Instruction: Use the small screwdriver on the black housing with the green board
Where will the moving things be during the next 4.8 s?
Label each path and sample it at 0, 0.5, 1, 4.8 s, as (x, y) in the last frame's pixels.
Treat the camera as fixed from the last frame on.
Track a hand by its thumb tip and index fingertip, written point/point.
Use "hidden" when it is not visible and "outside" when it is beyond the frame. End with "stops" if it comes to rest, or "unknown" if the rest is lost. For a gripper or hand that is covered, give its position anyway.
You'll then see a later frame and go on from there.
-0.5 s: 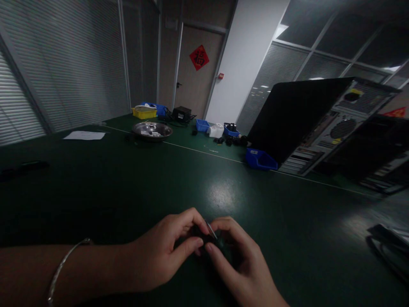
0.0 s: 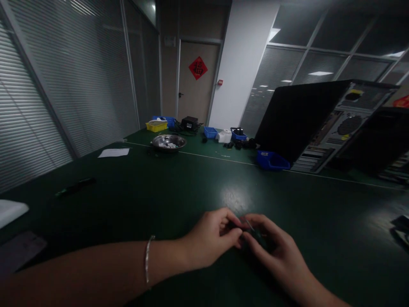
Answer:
small black housing: (242, 230) (235, 229) (231, 231) (241, 233)
left hand: (245, 234)/(245, 229) (240, 233)/(242, 225) (238, 236)/(238, 230) (254, 244)/(256, 231)

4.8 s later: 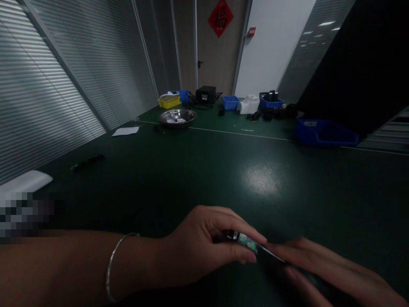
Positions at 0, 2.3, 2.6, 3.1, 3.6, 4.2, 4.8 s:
small green-handled screwdriver: hidden hidden (294, 265) (302, 275) (307, 262) (331, 268) (292, 279)
small black housing: (242, 240) (248, 233) (246, 234) (251, 246) (254, 245) (257, 279) (254, 261)
small green circuit board: (247, 242) (245, 229) (248, 233) (257, 248) (266, 263) (278, 283) (275, 281)
left hand: (261, 265)/(270, 243) (261, 252)/(272, 230) (258, 250)/(271, 237) (263, 263)/(278, 251) (259, 242)/(271, 246) (273, 299)/(288, 257) (262, 294)/(271, 255)

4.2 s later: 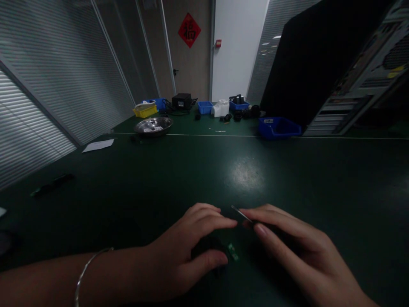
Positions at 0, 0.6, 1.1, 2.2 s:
small green-handled screwdriver: (262, 229) (247, 249) (268, 250) (250, 265)
small black housing: (217, 254) (217, 241) (226, 248) (224, 244)
small green circuit board: (233, 252) (235, 254) (238, 248) (224, 263)
left hand: (228, 266)/(240, 230) (223, 266)/(230, 233) (237, 290)/(234, 236) (232, 254)/(232, 230)
right hand: (254, 230)/(238, 218) (249, 263)/(236, 255) (247, 257)/(250, 246) (237, 270)/(233, 267)

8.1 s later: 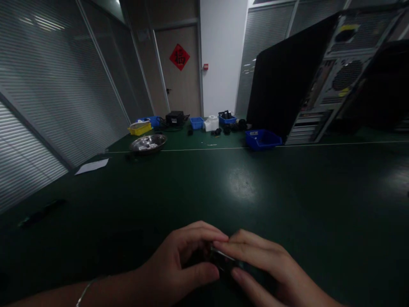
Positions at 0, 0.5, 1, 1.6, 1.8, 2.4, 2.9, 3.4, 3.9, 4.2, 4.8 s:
small green-handled screwdriver: (243, 267) (244, 257) (244, 255) (245, 260) (244, 258) (247, 245) (243, 252) (245, 249) (246, 264) (247, 265) (242, 263)
small black housing: (216, 257) (210, 243) (205, 240) (208, 243) (211, 245) (215, 262) (215, 267) (218, 248) (220, 264) (221, 263) (222, 259)
small green circuit board: hidden hidden (205, 238) (211, 242) (213, 247) (221, 264) (228, 266) (230, 260) (227, 273) (227, 270) hidden
left hand: (223, 273)/(232, 244) (216, 266)/(220, 226) (212, 251)/(221, 233) (212, 250)/(220, 239) (216, 252)/(219, 239) (217, 269)/(237, 263) outside/(225, 259) (215, 264)/(223, 239) (226, 302)/(226, 243) (227, 294)/(226, 240) (228, 289)/(228, 247)
right hand: (236, 270)/(212, 241) (239, 264)/(220, 235) (243, 260)/(223, 239) (242, 262)/(219, 243) (244, 268)/(224, 246) (246, 254)/(229, 229) (250, 276)/(230, 257) (242, 276)/(232, 253) (231, 287)/(235, 270) (234, 280)/(236, 268) (243, 279)/(234, 267)

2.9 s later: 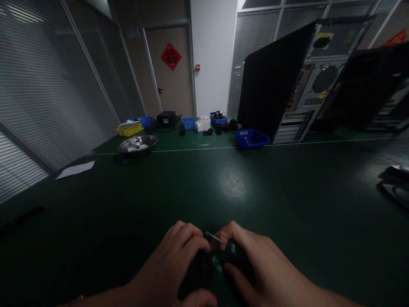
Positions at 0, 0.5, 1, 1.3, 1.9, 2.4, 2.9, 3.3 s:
small green-handled screwdriver: (232, 249) (233, 246) (234, 261) (235, 261) (231, 260) (223, 274) (226, 260) (227, 254)
small black housing: (204, 267) (207, 247) (209, 263) (209, 262) (211, 258) (208, 252) (189, 227) (196, 238)
left hand: outside/(214, 257) (204, 263)/(212, 238) (214, 301)/(215, 242) (215, 292)/(215, 239) (216, 287)/(216, 246) (218, 270)/(220, 248) (189, 229)/(202, 220) (201, 236)/(209, 226)
right hand: (238, 272)/(219, 255) (231, 273)/(220, 251) (219, 285)/(223, 268) (222, 277)/(224, 266) (231, 276)/(222, 265) (217, 276)/(214, 274) (229, 268)/(217, 265) (229, 265)/(213, 256)

